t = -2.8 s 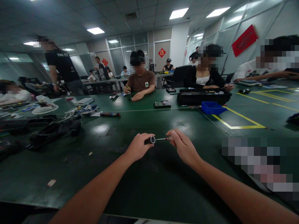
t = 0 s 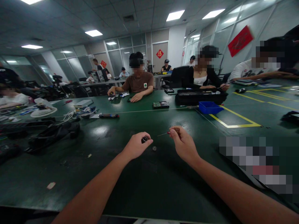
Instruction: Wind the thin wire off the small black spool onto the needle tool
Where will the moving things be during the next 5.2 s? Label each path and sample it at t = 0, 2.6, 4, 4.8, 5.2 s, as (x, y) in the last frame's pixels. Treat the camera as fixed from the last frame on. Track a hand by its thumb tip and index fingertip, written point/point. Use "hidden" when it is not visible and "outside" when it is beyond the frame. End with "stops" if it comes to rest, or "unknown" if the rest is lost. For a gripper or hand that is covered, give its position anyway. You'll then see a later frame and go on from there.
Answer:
small black cylindrical spool body: (145, 139) hidden (56, 145) (146, 134) (145, 138)
small round silver-rimmed cap: (155, 148) hidden hidden (147, 134) (149, 137)

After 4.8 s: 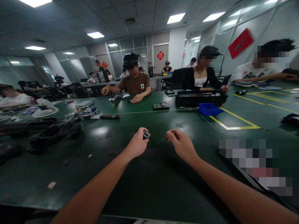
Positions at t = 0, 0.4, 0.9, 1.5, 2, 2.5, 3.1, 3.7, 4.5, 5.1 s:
small black cylindrical spool body: (145, 135) (144, 139) (146, 140) (147, 141) (148, 139) (148, 141) stops
small round silver-rimmed cap: (147, 135) (148, 138) (150, 139) (151, 140) (152, 138) (152, 141) stops
left hand: (147, 140)/(149, 132) (148, 143)/(151, 134) (151, 144)/(154, 136) (152, 144)/(154, 136) (151, 143)/(155, 135) (152, 146)/(156, 137) stops

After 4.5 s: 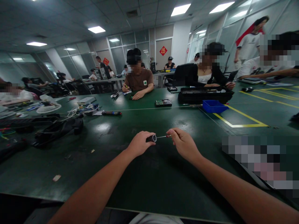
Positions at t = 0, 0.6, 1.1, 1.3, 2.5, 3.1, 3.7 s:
small black cylindrical spool body: (150, 139) (150, 138) (150, 138) (150, 139) (152, 141) (142, 127) hidden
thin needle tool with red handle: (167, 136) (167, 136) (168, 134) (168, 135) (168, 134) (171, 131) (172, 131)
left hand: (154, 144)/(156, 136) (155, 143)/(156, 135) (156, 142)/(157, 134) (155, 143)/(157, 135) (156, 144)/(159, 136) (147, 127)/(148, 126) (159, 144)/(159, 139)
right hand: (170, 130)/(167, 135) (171, 130)/(167, 135) (174, 129)/(169, 129) (173, 129)/(168, 132) (171, 129)/(169, 131) (175, 127)/(173, 129) (176, 126)/(174, 128)

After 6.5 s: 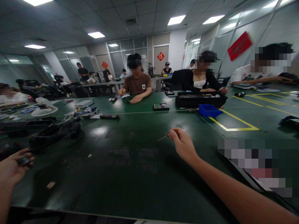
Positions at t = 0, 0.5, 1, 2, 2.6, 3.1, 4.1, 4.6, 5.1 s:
small black cylindrical spool body: hidden (23, 160) (73, 153) (150, 142) (147, 140) stops
right hand: (172, 131)/(169, 133) (172, 131)/(169, 133) (171, 131)/(168, 134) (168, 133)/(168, 138) (168, 134)/(165, 134) (170, 133)/(166, 133) (167, 137)/(164, 136) (168, 136)/(164, 136) (170, 131)/(168, 134)

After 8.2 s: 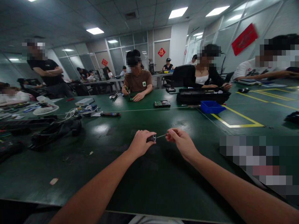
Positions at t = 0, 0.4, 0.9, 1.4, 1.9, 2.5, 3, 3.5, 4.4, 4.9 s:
small black cylindrical spool body: (150, 139) (150, 139) (150, 138) (143, 129) (144, 127) (145, 125) (97, 130) (51, 146) (34, 156) (33, 157)
thin needle tool with red handle: (166, 134) (169, 133) (170, 133) (170, 130) (177, 123) (176, 122) (175, 123) (175, 123) stops
small round silver-rimmed cap: (155, 138) (154, 139) (155, 139) (164, 144) hidden hidden hidden hidden hidden hidden
left hand: (155, 142)/(156, 134) (154, 143)/(156, 135) (154, 143)/(156, 135) (149, 130)/(149, 128) (174, 141)/(173, 136) (153, 125)/(153, 126) (98, 122)/(102, 125) (55, 142)/(56, 137) (41, 153)/(41, 146) (41, 154)/(41, 147)
right hand: (168, 130)/(167, 132) (173, 128)/(171, 131) (173, 128)/(172, 132) (172, 128)/(171, 127) (174, 129)/(176, 124) stops

